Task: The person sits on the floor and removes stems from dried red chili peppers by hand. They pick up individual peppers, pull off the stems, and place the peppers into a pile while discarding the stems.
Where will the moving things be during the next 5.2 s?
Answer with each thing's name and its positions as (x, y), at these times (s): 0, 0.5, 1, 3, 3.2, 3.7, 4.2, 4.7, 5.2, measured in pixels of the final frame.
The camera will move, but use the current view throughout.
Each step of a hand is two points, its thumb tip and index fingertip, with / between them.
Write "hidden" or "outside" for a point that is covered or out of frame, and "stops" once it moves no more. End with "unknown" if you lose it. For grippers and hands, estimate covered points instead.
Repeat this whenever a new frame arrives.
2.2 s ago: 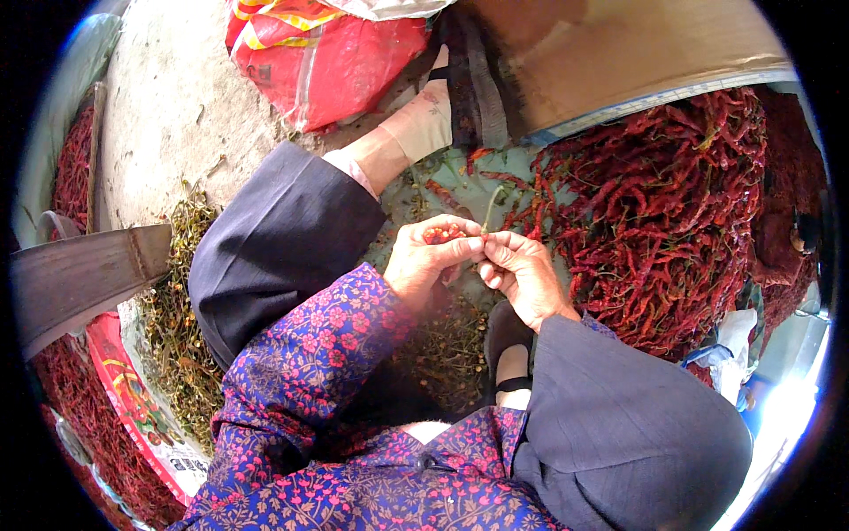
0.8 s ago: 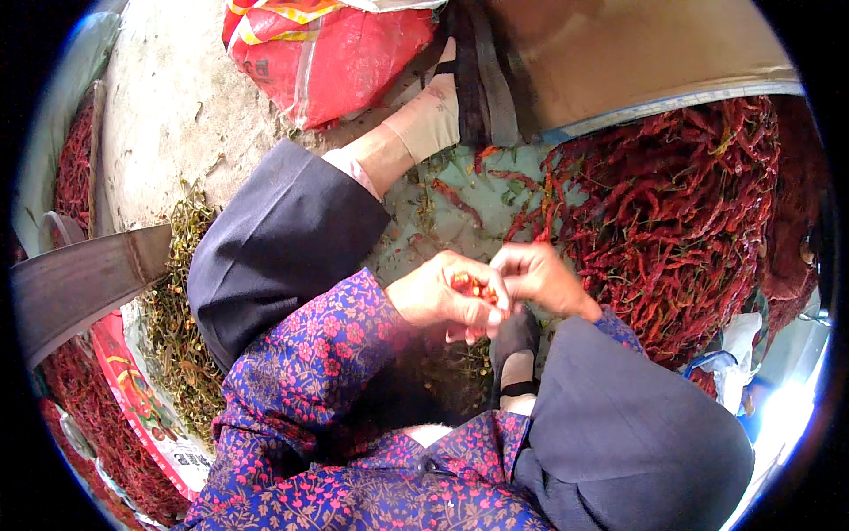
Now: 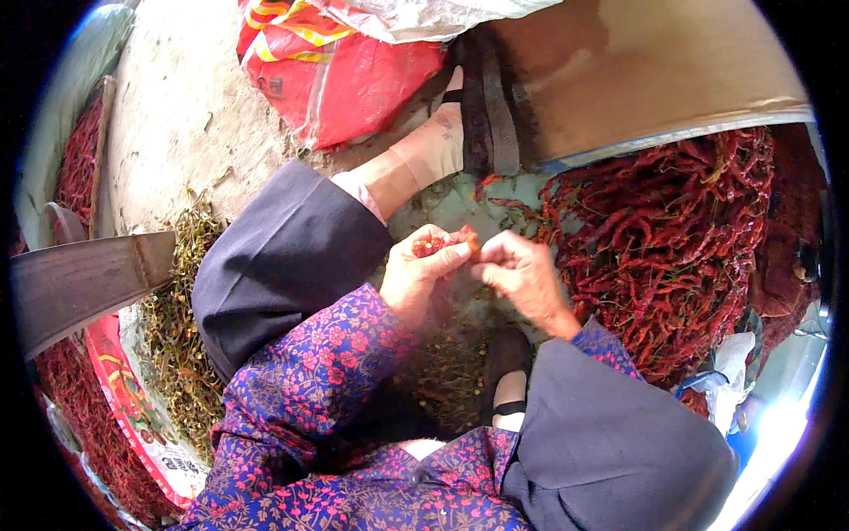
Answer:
bunch of dried red chilies: (430, 250) (430, 258) (439, 260) (387, 354) (388, 353) (391, 346) (377, 345) (472, 304) (465, 300)
short orange-red chili: (484, 183) (484, 183) (484, 183) (484, 183) (505, 199) (544, 230) (575, 257) (511, 340) hidden
left hand: (467, 250)/(455, 248) (465, 259)/(451, 250) (471, 268)/(457, 257) (418, 386)/(424, 363) (412, 382)/(417, 366) (408, 373)/(414, 354) (403, 363)/(403, 340) (499, 317)/(495, 309) (488, 324)/(489, 310)
right hand: (475, 267)/(483, 260) (503, 227)/(492, 203) (532, 249)/(524, 234) (587, 291)/(571, 277) (531, 180)/(503, 142) (544, 229)/(533, 216) (582, 253)/(581, 244) (529, 322)/(538, 310) (549, 271)/(550, 261)

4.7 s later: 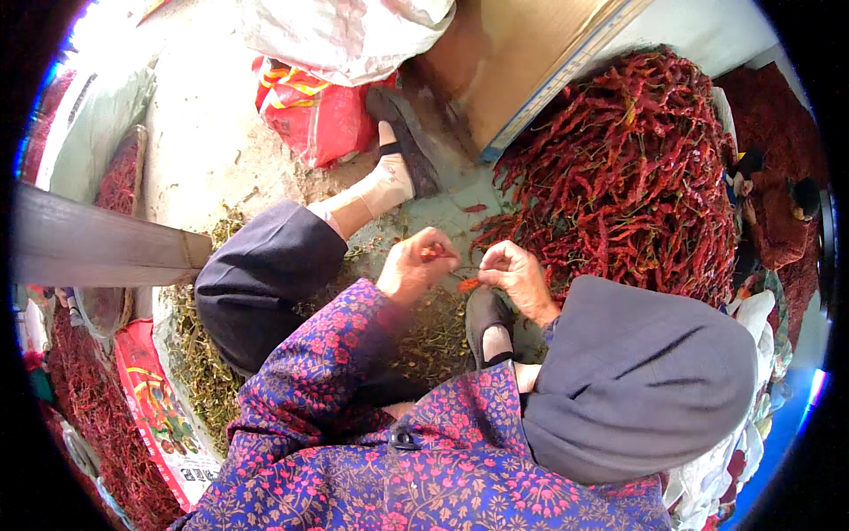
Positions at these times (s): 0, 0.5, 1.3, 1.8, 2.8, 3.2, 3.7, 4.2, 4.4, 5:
bunch of dried red chilies: (431, 255) (429, 259) (416, 246) (433, 266) (421, 270) (420, 268) (415, 269) (412, 268) (410, 268) (432, 271)
long dried red chili: hidden hidden (534, 200) (462, 290) (486, 279) (497, 297) (496, 291) (495, 284) (494, 282) (492, 304)
left hand: (454, 264)/(451, 258) (450, 274)/(452, 266) (439, 238)/(436, 245) (454, 262)/(460, 262) (445, 250)/(445, 255) (438, 241)/(445, 244) (434, 237)/(439, 242) (428, 234)/(437, 237) (426, 236)/(434, 239) (455, 280)/(454, 281)
right hand: (487, 271)/(493, 261) (502, 233)/(501, 225) (541, 196)/(533, 190) (470, 279)/(459, 270) (486, 245)/(483, 247) (484, 261)/(480, 253) (449, 270)/(455, 255) (484, 246)/(482, 239) (484, 249)/(478, 246) (457, 256)/(459, 260)

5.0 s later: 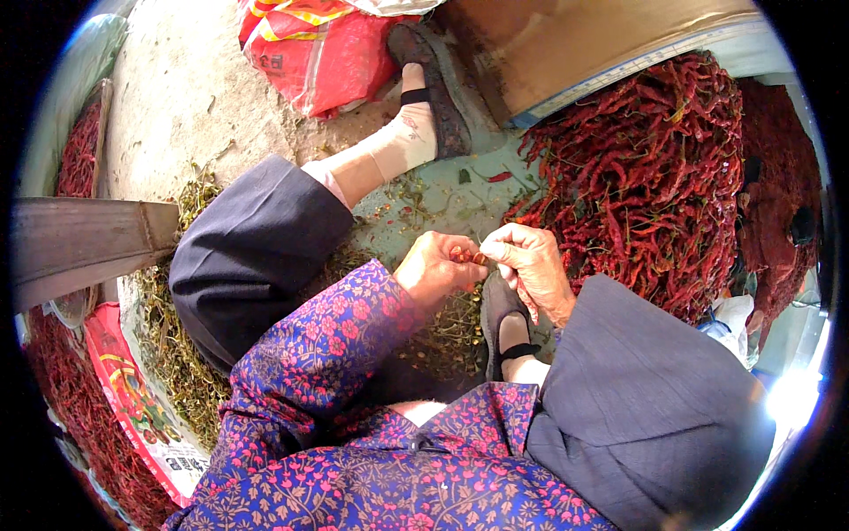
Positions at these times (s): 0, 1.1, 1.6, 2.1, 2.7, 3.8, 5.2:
bunch of dried red chilies: (458, 256) (452, 245) (453, 247) (462, 259) (434, 231) (444, 237) (432, 229)
long dried red chili: (527, 300) (466, 294) (461, 301) (457, 316) (446, 283) hidden hidden
left hand: (485, 270)/(483, 269) (481, 257)/(474, 243) (483, 258)/(474, 245) (488, 274)/(480, 254) (464, 233)/(455, 228) (475, 242)/(465, 236) (462, 235)/(453, 218)
right hand: (491, 242)/(488, 244) (481, 245)/(480, 231) (492, 252)/(492, 240) (499, 244)/(496, 250) (541, 212)/(537, 203) (482, 243)/(478, 236) (497, 223)/(492, 210)

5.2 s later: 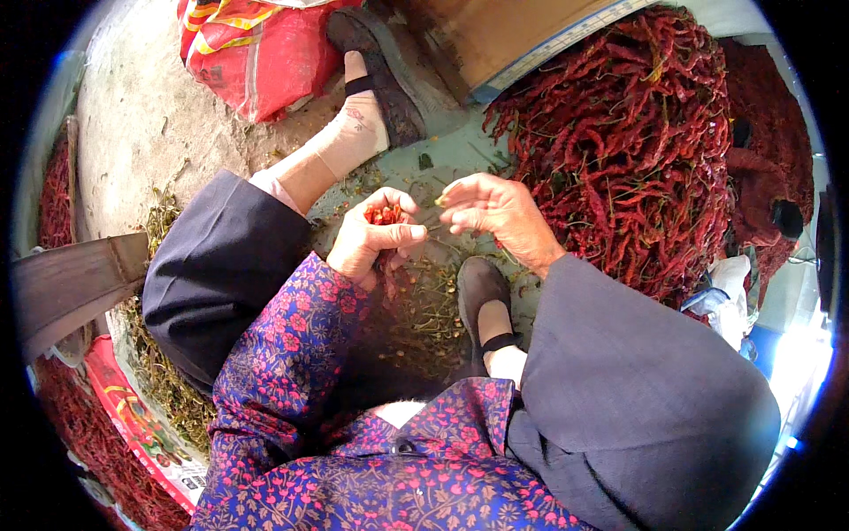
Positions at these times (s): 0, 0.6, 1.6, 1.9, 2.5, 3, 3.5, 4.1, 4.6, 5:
small dried red chili: hidden hidden hidden hidden hidden hidden (479, 207) (483, 215) (421, 275) hidden
left hand: (419, 229)/(408, 211) (397, 213)/(390, 213) (399, 212)/(393, 216) (402, 213)/(397, 216) (406, 215)/(402, 218) (404, 215)/(400, 218) (407, 215)/(401, 219) (429, 229)/(423, 224) (426, 226)/(415, 224) (426, 229)/(414, 223)
right hand: (456, 211)/(450, 197) (427, 264)/(403, 234) (517, 201)/(513, 200) (492, 223)/(486, 214) (496, 211)/(493, 204) (483, 222)/(482, 206) (484, 214)/(486, 211) (491, 227)/(492, 226) (486, 200)/(487, 196) (505, 194)/(505, 189)

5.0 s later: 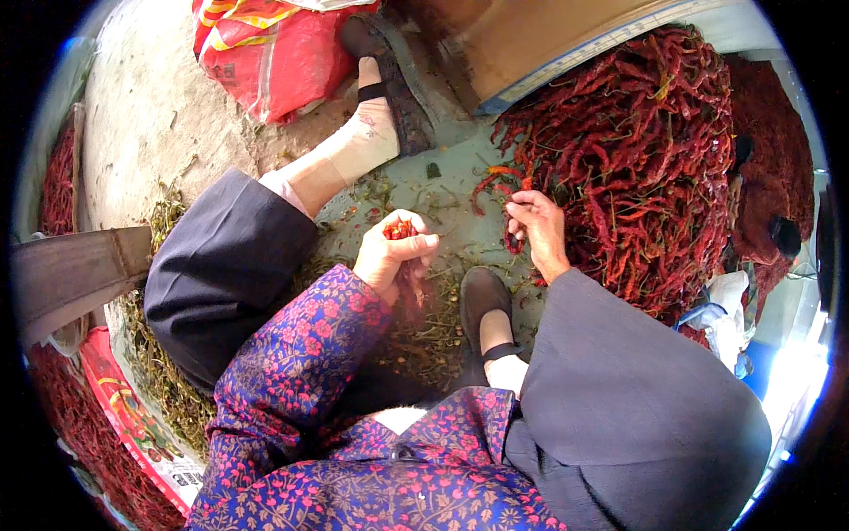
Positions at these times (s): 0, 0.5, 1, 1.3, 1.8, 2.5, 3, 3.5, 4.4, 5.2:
bunch of dried red chilies: (402, 239) (413, 243) (402, 246) (400, 244) (399, 246) (405, 243) (463, 276) (455, 278) (405, 240) (407, 241)
dark red chili: (511, 236) (443, 264) (423, 281) hidden hidden hidden hidden hidden hidden hidden
bright red pointed chili: hidden hidden hidden (514, 227) (514, 227) (505, 217) (465, 230) (463, 231) (457, 232) (455, 222)
left hand: (435, 236)/(423, 231) (443, 246)/(432, 238) (425, 231)/(416, 229) (424, 227)/(415, 225) (428, 232)/(417, 228) (442, 255)/(429, 236) (470, 287)/(473, 266) (466, 290)/(467, 273) (440, 257)/(430, 237) (446, 245)/(430, 238)
right hand: (512, 205)/(512, 201) (453, 255)/(453, 248) (519, 224)/(516, 211) (525, 248)/(525, 245) (523, 243)/(528, 236) (526, 241)/(524, 235) (497, 279)/(492, 271) (476, 288)/(484, 286) (500, 266)/(497, 253) (553, 240)/(554, 241)

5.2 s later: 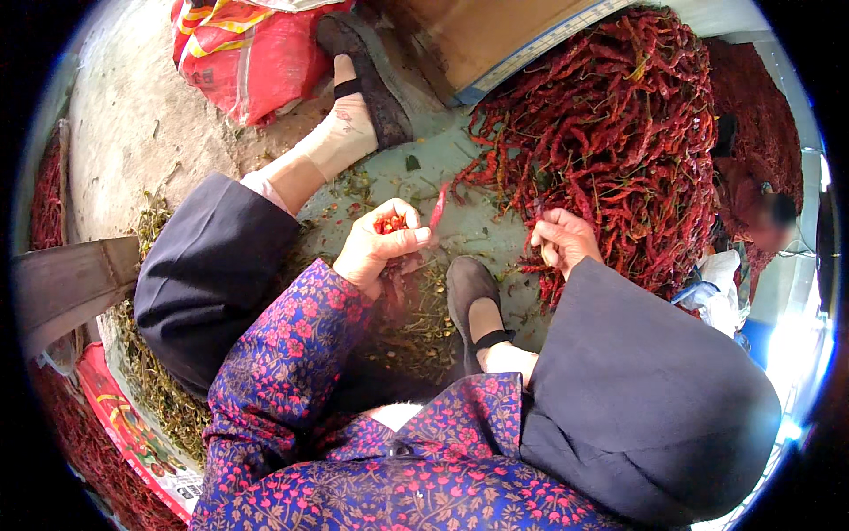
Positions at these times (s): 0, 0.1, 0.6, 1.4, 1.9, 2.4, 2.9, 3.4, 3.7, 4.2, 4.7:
bunch of dried red chilies: (391, 232) (393, 230) (415, 243) (427, 268) (409, 247) (426, 259) (401, 244) (368, 224) (371, 221) (375, 222) (380, 226)
bright red pointed chili: (438, 211) (435, 207) (445, 243) hidden hidden hidden hidden hidden hidden hidden hidden
slender dried red chili: (537, 219) (534, 207) (462, 227) (453, 276) (442, 274) (439, 268) (436, 262) (432, 255) (429, 251) (440, 254) (422, 281)
wrinkled dried red chili: hidden hidden hidden hidden hidden hidden hidden hidden (524, 175) (525, 172) (543, 162)
left hand: (430, 235)/(414, 229) (430, 237)/(417, 229) (437, 258)/(441, 222) (445, 274)/(451, 256) (441, 256)/(431, 240) (440, 261)/(438, 251) (442, 283)/(453, 272) (405, 234)/(394, 216) (403, 216)/(397, 216) (404, 220)/(396, 219) (413, 227)/(408, 213)
right hand: (540, 227)/(541, 227) (536, 222)/(534, 218) (473, 245)/(470, 233) (460, 270)/(458, 242) (459, 265)/(453, 255) (453, 261)/(456, 257) (462, 275)/(454, 273) (481, 264)/(477, 253) (508, 206)/(513, 215) (525, 203)/(526, 201) (537, 194)/(535, 198)

